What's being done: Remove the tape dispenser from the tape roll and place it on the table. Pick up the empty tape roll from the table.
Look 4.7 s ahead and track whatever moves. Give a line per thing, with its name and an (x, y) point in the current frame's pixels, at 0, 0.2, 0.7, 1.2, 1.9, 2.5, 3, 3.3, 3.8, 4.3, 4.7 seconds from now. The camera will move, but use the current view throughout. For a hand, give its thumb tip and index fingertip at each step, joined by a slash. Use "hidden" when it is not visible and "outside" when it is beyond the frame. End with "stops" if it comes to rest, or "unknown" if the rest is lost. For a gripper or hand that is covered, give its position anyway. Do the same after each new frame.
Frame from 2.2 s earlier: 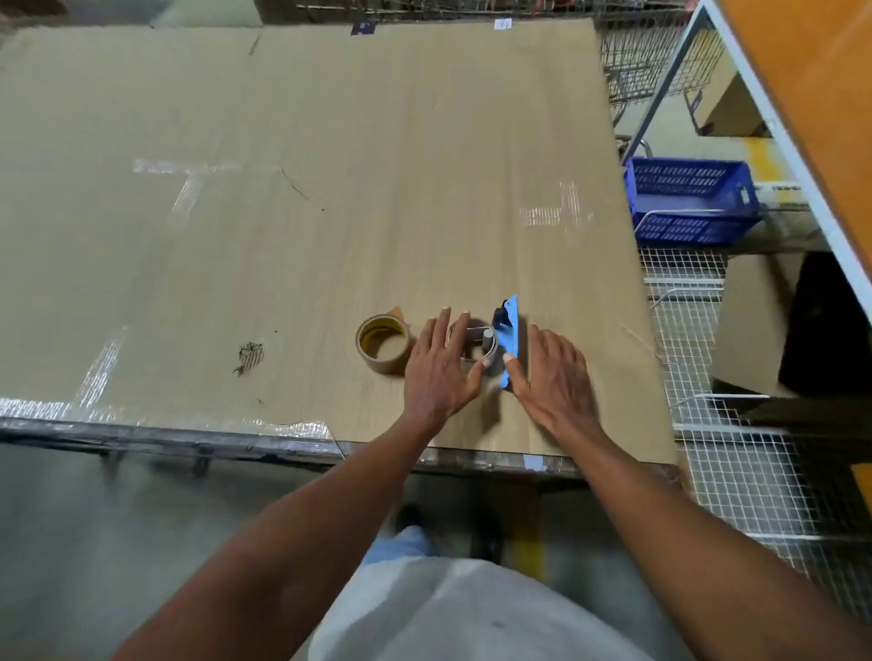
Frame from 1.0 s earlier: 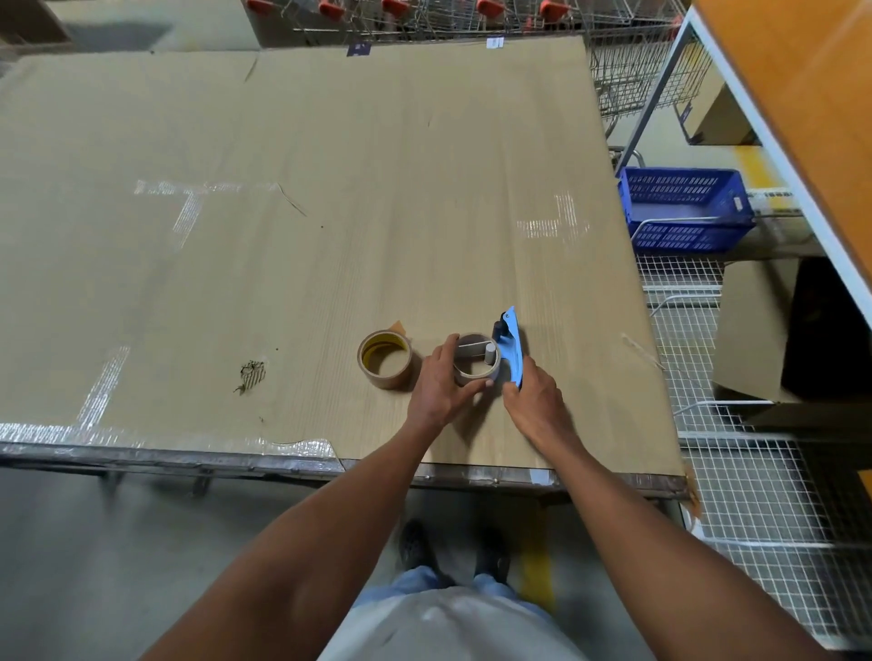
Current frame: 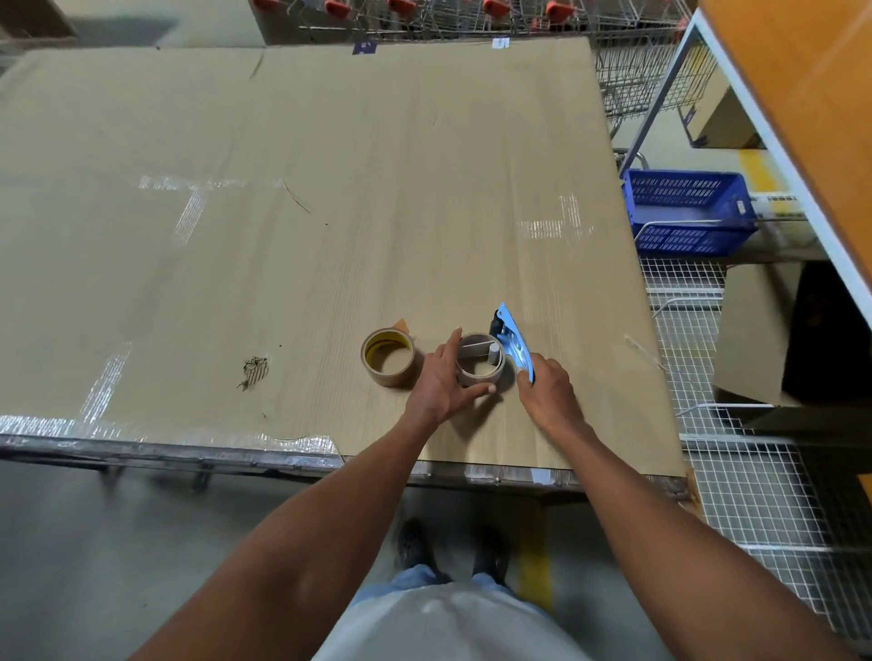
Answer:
blue tape dispenser: (510, 343) (509, 344) (513, 340) (519, 343) (568, 350) (573, 352) stops
left hand: (494, 388)/(456, 331) (494, 391)/(462, 342) (505, 381)/(474, 340) (512, 377)/(479, 335) (497, 371)/(456, 331) (487, 394)/(444, 347) (491, 397)/(447, 350) (491, 398)/(445, 349) (484, 389)/(438, 345) (421, 348)/(386, 324) (407, 368)/(357, 334)
right hand: (524, 369)/(527, 368) (528, 369)/(528, 363) (533, 370)/(535, 371) (542, 373)/(543, 374) (594, 379)/(594, 383) (599, 384)/(600, 385) (597, 383)/(600, 385) (597, 383)/(601, 384) (594, 386)/(600, 384) stops

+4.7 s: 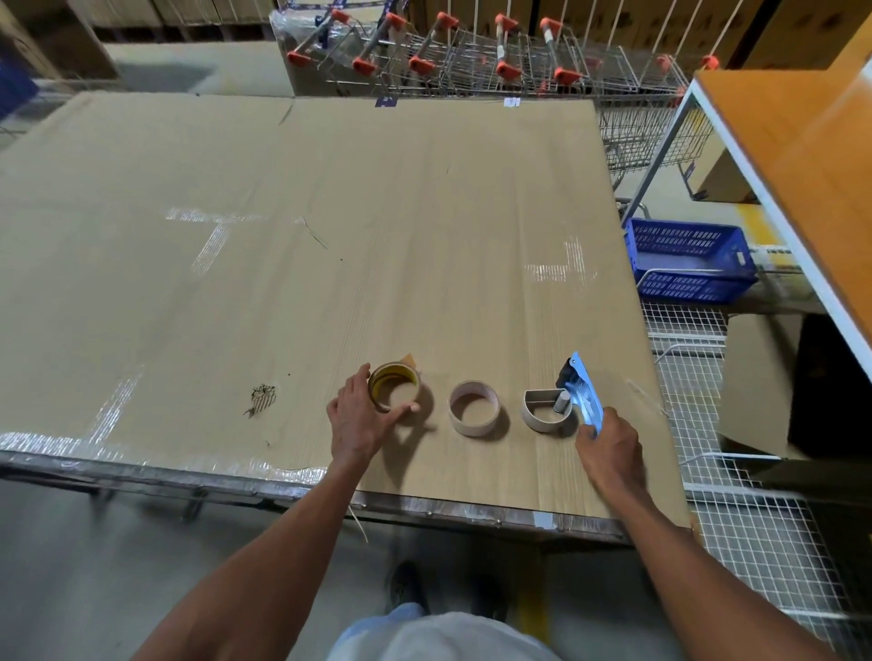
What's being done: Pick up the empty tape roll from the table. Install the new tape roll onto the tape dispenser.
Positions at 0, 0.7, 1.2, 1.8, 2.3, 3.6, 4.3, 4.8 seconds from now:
blue tape dispenser: (579, 395) (575, 394) (575, 394) (576, 379) (581, 330) (617, 52) (589, 33) (582, 29)
brown tape roll: (395, 387) (396, 388) (397, 389) (398, 375) (401, 314) (421, 9) (499, 14) (497, 20)
left hand: (413, 403)/(365, 367) (422, 416)/(372, 371) (422, 416)/(377, 374) (423, 399)/(377, 358) (427, 341)/(378, 296) (463, 71)/outside (532, 74)/outside (528, 77)/outside
right hand: (592, 430)/(601, 429) (591, 416)/(603, 405) (593, 422)/(595, 395) (597, 393)/(594, 385) (597, 343)/(597, 333) (648, 26)/(616, 77) outside/(582, 48) outside/(572, 53)

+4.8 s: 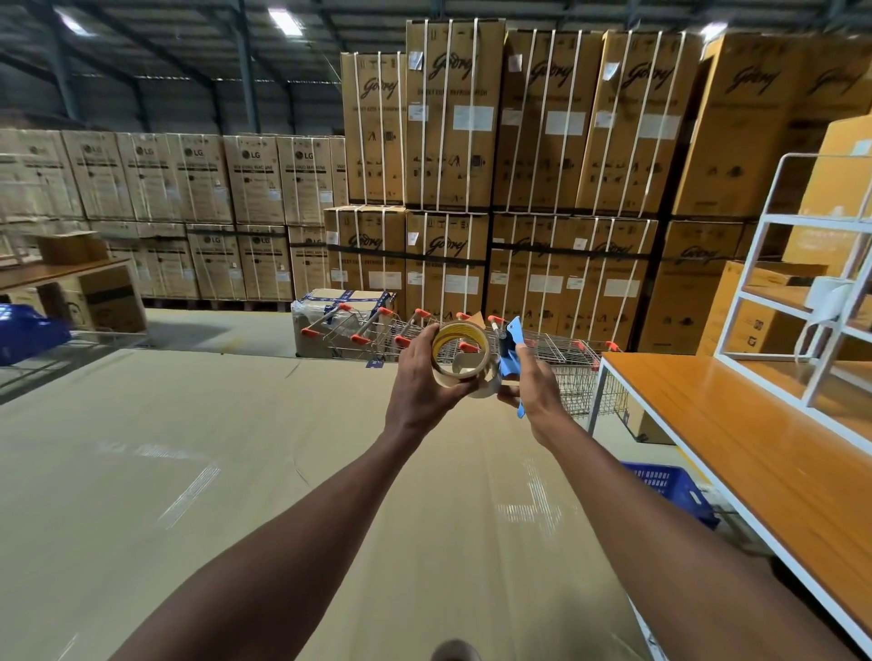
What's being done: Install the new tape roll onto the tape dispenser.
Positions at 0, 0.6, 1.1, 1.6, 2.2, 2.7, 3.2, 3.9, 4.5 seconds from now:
blue tape dispenser: (510, 356) (506, 358) (504, 359) (508, 363) (510, 364) (505, 364) (509, 366) (497, 363) (491, 380)
brown tape roll: (461, 353) (466, 365) (465, 371) (470, 374) (472, 377) (467, 379) (468, 382) (461, 386) (462, 412)
left hand: (481, 382)/(436, 327) (493, 392)/(441, 341) (496, 396)/(439, 350) (503, 396)/(449, 356) (504, 400)/(445, 362) (501, 402)/(440, 366) (504, 402)/(445, 365) (501, 404)/(438, 373) (432, 366)/(429, 376)
right hand: (522, 342)/(507, 364) (515, 349)/(509, 366) (514, 354)/(508, 369) (517, 359)/(512, 373) (519, 361)/(512, 376) (513, 362)/(510, 374) (516, 365)/(513, 375) (505, 366)/(500, 372) (498, 382)/(495, 391)

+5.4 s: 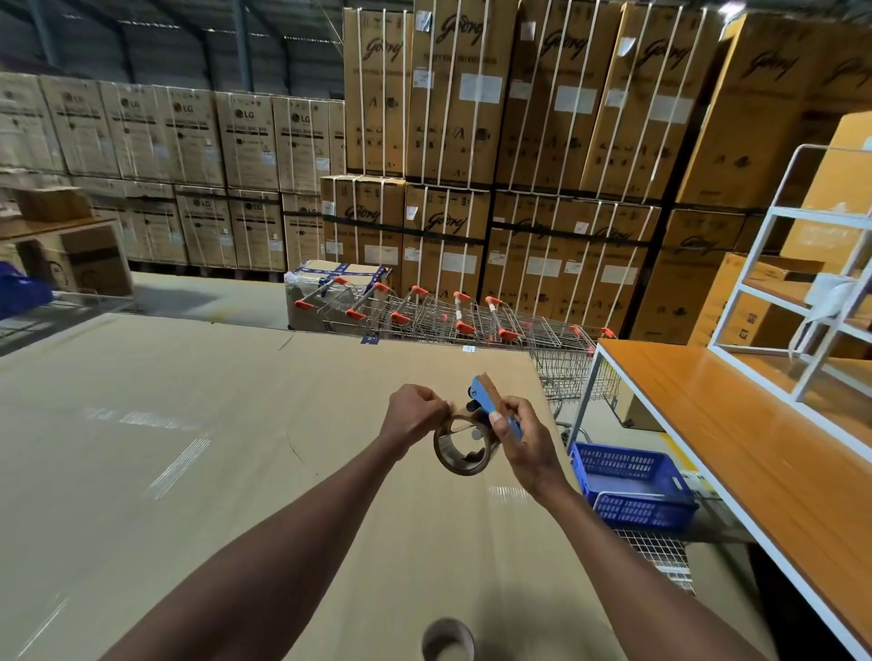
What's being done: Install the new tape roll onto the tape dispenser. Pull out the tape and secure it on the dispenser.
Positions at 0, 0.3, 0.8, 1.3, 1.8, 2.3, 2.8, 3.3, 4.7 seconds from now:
blue tape dispenser: (489, 409) (492, 412) (520, 419) (535, 413) (545, 418) (508, 448) (518, 445) (540, 448) (548, 460)
brown tape roll: (465, 443) (462, 445) (481, 441) (493, 432) (501, 434) (473, 470) (484, 470) (503, 470) (506, 479)
left hand: (449, 406)/(444, 419) (441, 407)/(439, 422) (420, 419)/(423, 426) (428, 440)/(430, 443) (432, 443)/(450, 440) (473, 393)/(474, 406) (443, 411)/(454, 421) (423, 424)/(434, 429) (420, 432)/(428, 439)
right hand: (492, 414)/(495, 405) (497, 419)/(498, 412) (526, 423)/(525, 417) (542, 420)/(539, 420) (552, 430)/(546, 431) (497, 454)/(514, 447) (505, 454)/(524, 445) (526, 457)/(543, 448) (546, 463)/(546, 459)

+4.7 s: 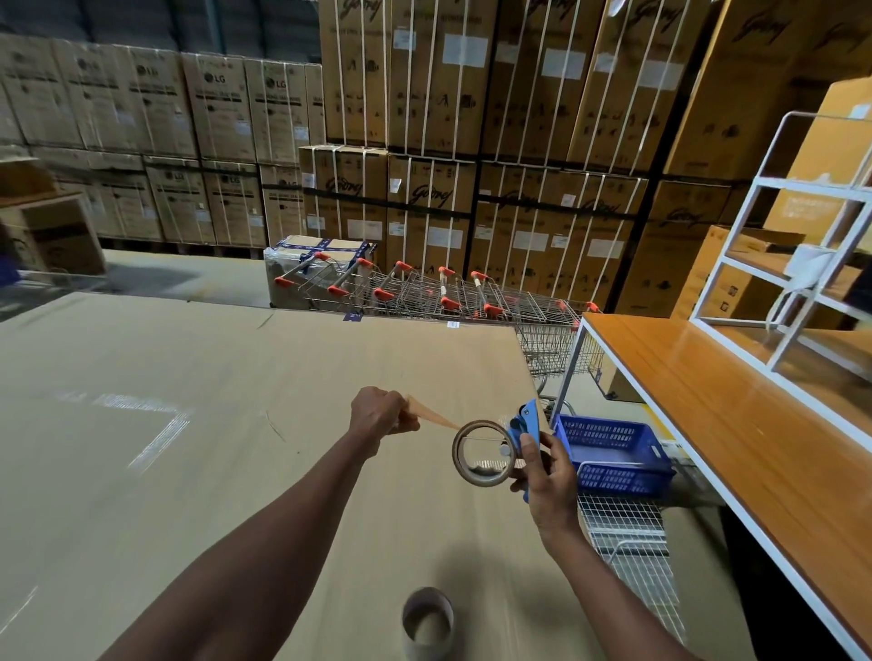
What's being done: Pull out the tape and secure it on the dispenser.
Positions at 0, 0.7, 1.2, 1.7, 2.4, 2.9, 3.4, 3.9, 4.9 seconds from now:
blue tape dispenser: (526, 435) (481, 452) (477, 459) (475, 463) (474, 465) (473, 470) (473, 470) (467, 477) (486, 492)
brown tape roll: (484, 454) (463, 488) (460, 495) (461, 502) (459, 505) (459, 511) (458, 512) (455, 522) (463, 524)
left hand: (398, 409)/(406, 416) (440, 378)/(438, 390) (447, 384)/(442, 392) (449, 389)/(443, 396) (456, 394)/(449, 402) (441, 395)/(434, 406) (453, 396)/(445, 405) (463, 412)/(455, 419) (482, 454)/(469, 451)
right hand: (524, 437)/(525, 433) (476, 459)/(492, 438) (467, 466)/(487, 450) (466, 471)/(486, 456) (465, 476)/(483, 460) (463, 477)/(485, 462) (463, 478)/(484, 467) (458, 488)/(481, 482) (461, 489)/(487, 484)

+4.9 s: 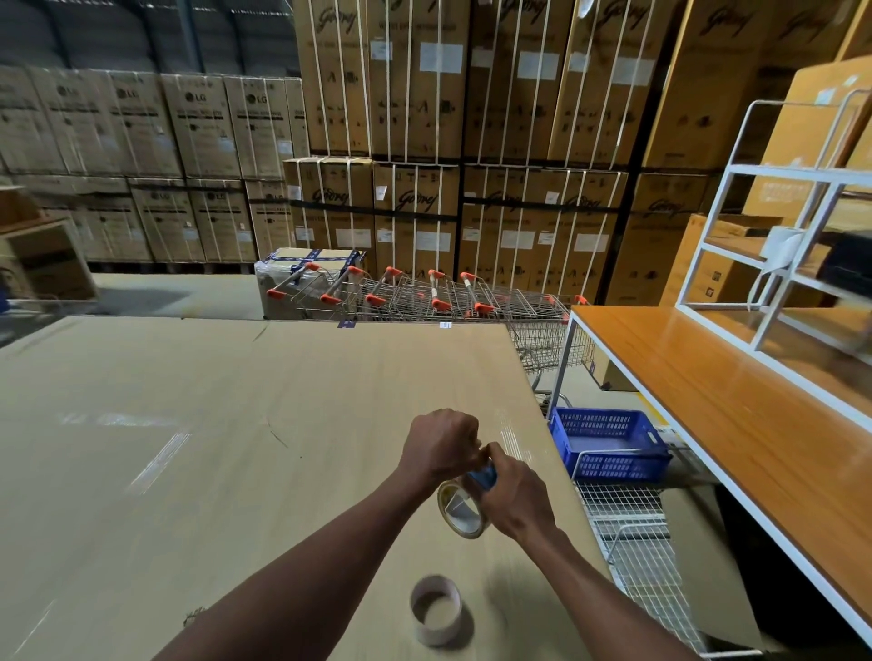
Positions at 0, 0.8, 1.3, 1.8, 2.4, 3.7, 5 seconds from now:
blue tape dispenser: (482, 476) (488, 478) (492, 477) (490, 476) (493, 458) (535, 526) (555, 584)
brown tape roll: (462, 507) (466, 512) (467, 513) (462, 511) (463, 479) (501, 536) (524, 599)
left hand: (476, 440)/(464, 438) (476, 452)/(466, 457) (491, 465)/(478, 462) (482, 465)/(492, 431) (484, 512)/(439, 443) (515, 574)/(500, 515) (534, 649)/(518, 583)
right hand: (458, 474)/(483, 468) (468, 479)/(487, 467) (480, 477)/(492, 465) (471, 473)/(484, 458) (495, 443)/(492, 473) (544, 513)/(533, 529) (563, 573)/(561, 599)

